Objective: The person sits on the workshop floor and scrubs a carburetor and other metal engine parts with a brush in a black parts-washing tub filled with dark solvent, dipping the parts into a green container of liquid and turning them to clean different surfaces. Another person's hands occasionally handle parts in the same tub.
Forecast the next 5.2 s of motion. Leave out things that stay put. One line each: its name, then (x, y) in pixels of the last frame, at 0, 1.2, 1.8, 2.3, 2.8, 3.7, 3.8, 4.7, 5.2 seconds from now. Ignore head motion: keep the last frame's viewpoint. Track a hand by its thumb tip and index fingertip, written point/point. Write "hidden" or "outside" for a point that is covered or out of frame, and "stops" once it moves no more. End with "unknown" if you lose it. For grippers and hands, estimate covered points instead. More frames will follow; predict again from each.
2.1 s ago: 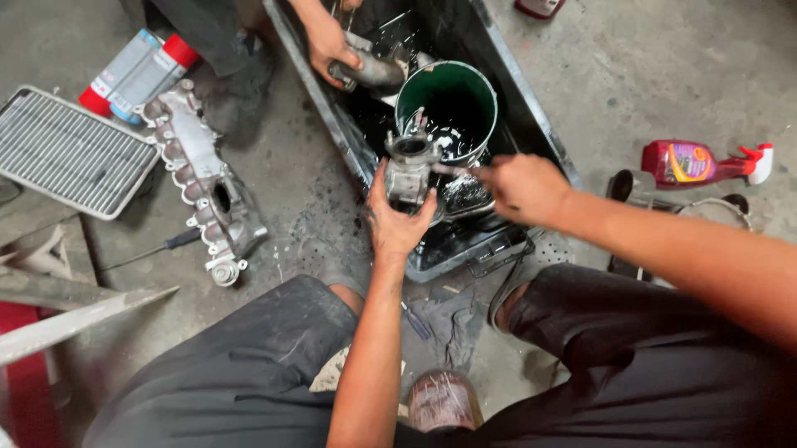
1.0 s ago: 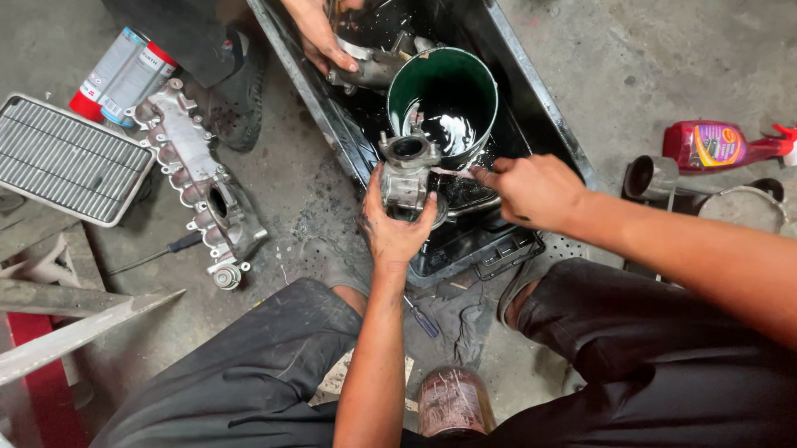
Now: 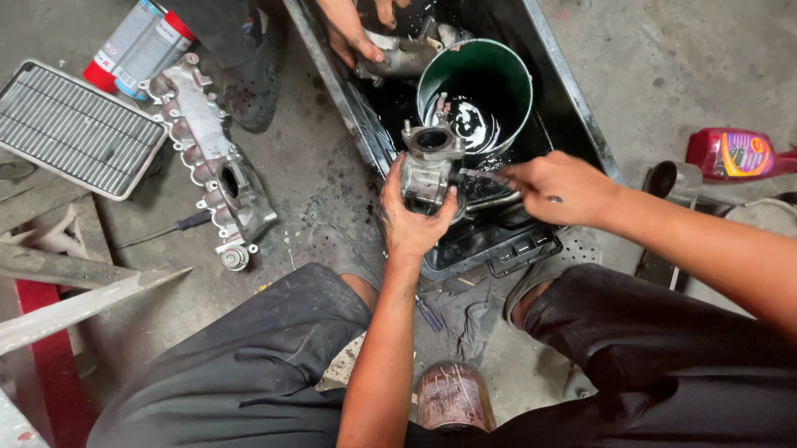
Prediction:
pink toothbrush: (492, 177) (487, 163) (485, 188) (485, 198) (482, 163) (483, 154) (473, 158) (477, 151) (477, 150)
right hand: (528, 195)/(497, 173) (540, 196)/(509, 162) (526, 204)/(499, 187) (524, 211)/(495, 199) (536, 203)/(509, 166) (530, 195)/(503, 159) (530, 198)/(498, 156) (542, 176)/(495, 145) (530, 179)/(495, 148)

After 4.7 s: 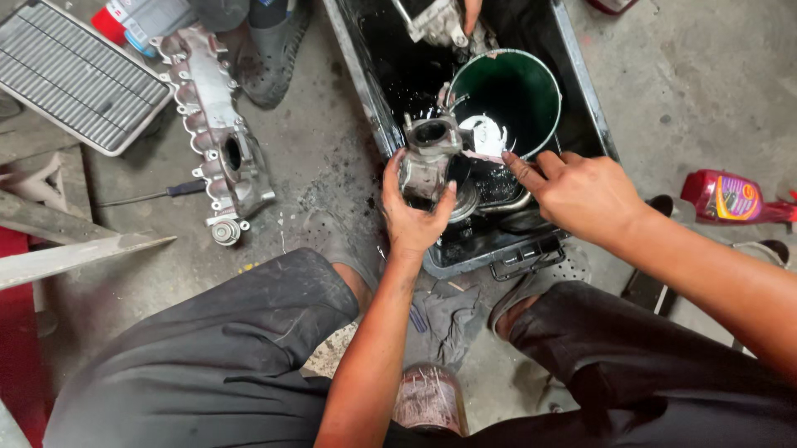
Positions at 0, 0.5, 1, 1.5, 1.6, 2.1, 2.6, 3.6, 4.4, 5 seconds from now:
silver metal carburetor-like valve body: (431, 162) (431, 161) (437, 165) (428, 162) (427, 162) (423, 159) (421, 158) (418, 194) (408, 200) (414, 202)
pink toothbrush: (491, 158) (491, 157) (497, 185) (484, 179) (504, 160) (484, 108) (480, 98) (421, 214) (405, 205) (414, 208)
left hand: (451, 186)/(404, 150) (451, 184)/(402, 149) (456, 189)/(412, 149) (449, 187)/(403, 150) (443, 186)/(395, 149) (430, 180)/(379, 143) (417, 172)/(379, 137) (397, 195)/(381, 162) (389, 197)/(376, 164) (397, 199)/(377, 167)
right hand: (550, 191)/(510, 155) (539, 193)/(509, 158) (523, 205)/(502, 189) (522, 193)/(497, 175) (536, 179)/(506, 164) (504, 122)/(505, 118) (483, 115)/(483, 97) (444, 236)/(452, 224) (433, 228)/(445, 220) (441, 231)/(453, 227)

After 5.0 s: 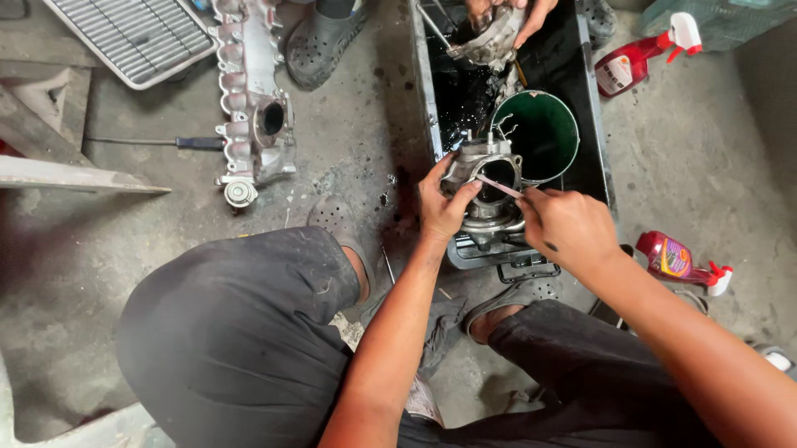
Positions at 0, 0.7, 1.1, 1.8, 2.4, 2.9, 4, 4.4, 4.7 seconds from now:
silver metal carburetor-like valve body: (488, 189) (481, 186) (480, 192) (480, 194) (478, 198) (489, 200) (519, 271) (519, 268) (524, 257)
pink toothbrush: (504, 188) (499, 185) (497, 197) (502, 210) (498, 198) (511, 204) (562, 276) (555, 267) (562, 251)
left hand: (476, 182)/(460, 153) (466, 180)/(456, 155) (461, 183)/(456, 156) (461, 187)/(455, 158) (459, 190)/(456, 161) (481, 205)/(466, 165) (515, 247)/(507, 229) (520, 241)/(511, 224) (522, 228)/(517, 221)
right hand: (527, 210)/(533, 210) (522, 208)/(530, 208) (521, 211)/(524, 208) (521, 217)/(523, 212) (524, 211)/(525, 206) (535, 218)/(535, 211) (582, 306)/(588, 311) (569, 296)/(572, 300) (577, 284)/(584, 287)

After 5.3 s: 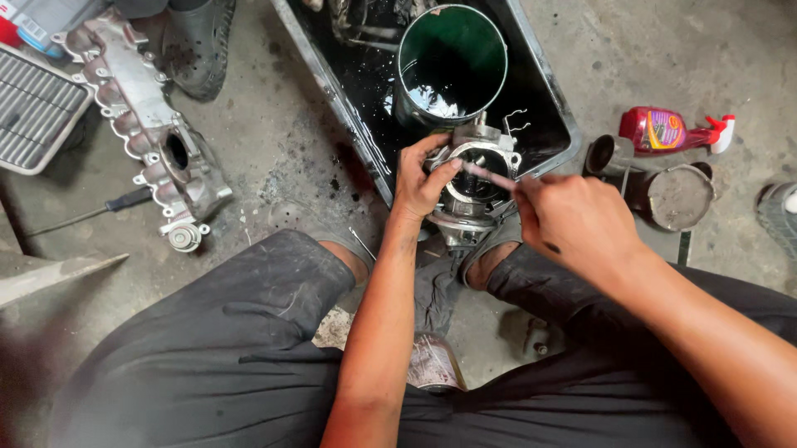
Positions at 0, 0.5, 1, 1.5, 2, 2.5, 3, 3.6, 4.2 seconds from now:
pink toothbrush: (496, 179) (495, 201) (498, 177) (493, 194) (480, 210) (481, 206) (477, 200) (482, 190) (485, 194)
left hand: (457, 164)/(451, 141) (461, 166)/(452, 139) (462, 163)/(453, 140) (455, 176)/(455, 142) (452, 185)/(445, 142) (452, 185)/(448, 141) (452, 181)/(448, 140) (464, 176)/(448, 138) (458, 172)/(439, 135)
right hand: (522, 210)/(538, 214) (522, 217)/(534, 212) (524, 207)/(538, 204) (516, 242)/(529, 238) (496, 229)/(519, 238) (498, 228)/(518, 239) (494, 222)/(512, 233) (520, 233)/(533, 231) (518, 223)/(533, 218)

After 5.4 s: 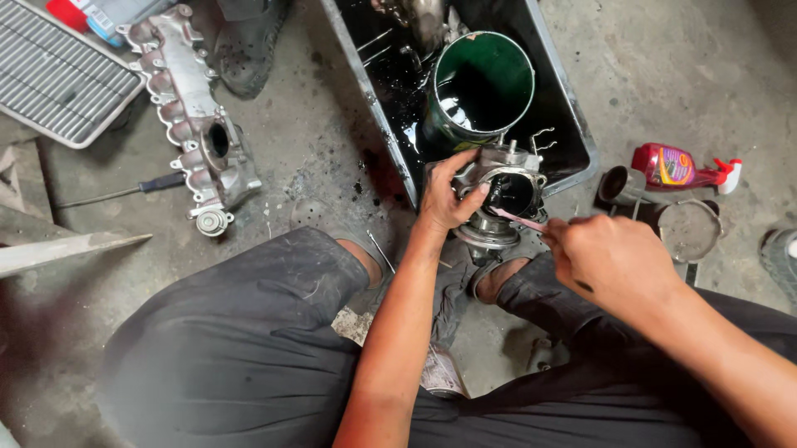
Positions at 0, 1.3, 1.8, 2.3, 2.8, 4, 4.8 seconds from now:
pink toothbrush: (523, 221) (518, 185) (525, 190) (519, 195) (520, 192) (515, 213) (515, 205)
right hand: (560, 239)/(561, 231) (556, 214)/(547, 187) (555, 211)/(551, 192) (552, 217)/(557, 206) (547, 219)/(560, 221) (543, 223)/(550, 223) (544, 217)/(559, 220)

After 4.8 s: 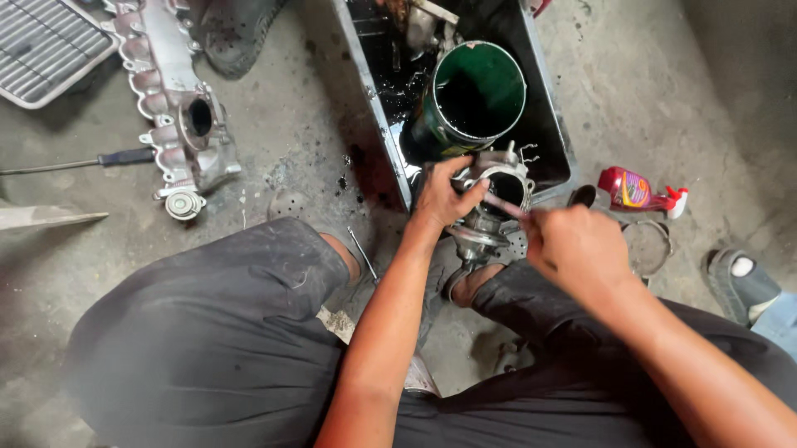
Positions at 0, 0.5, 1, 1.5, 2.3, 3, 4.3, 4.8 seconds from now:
silver metal carburetor-like valve body: (493, 203) (491, 204) (489, 205) (492, 197) (414, 122) (429, 113) (429, 130) (426, 135)
pink toothbrush: (508, 208) (511, 198) (519, 199) (569, 179) (457, 78) (530, 94) (460, 112) (461, 113)
left hand: (488, 184)/(469, 156) (483, 184)/(463, 162) (481, 187)/(461, 165) (485, 175)/(466, 161) (391, 125)/(389, 101) (427, 118)/(398, 92) (413, 115)/(408, 111) (405, 119)/(409, 118)
right hand: (534, 221)/(546, 224) (530, 224)/(541, 227) (533, 227)/(548, 236) (591, 204)/(599, 207) (464, 97)/(464, 87) (556, 118)/(549, 93) (504, 132)/(474, 111) (516, 132)/(481, 111)

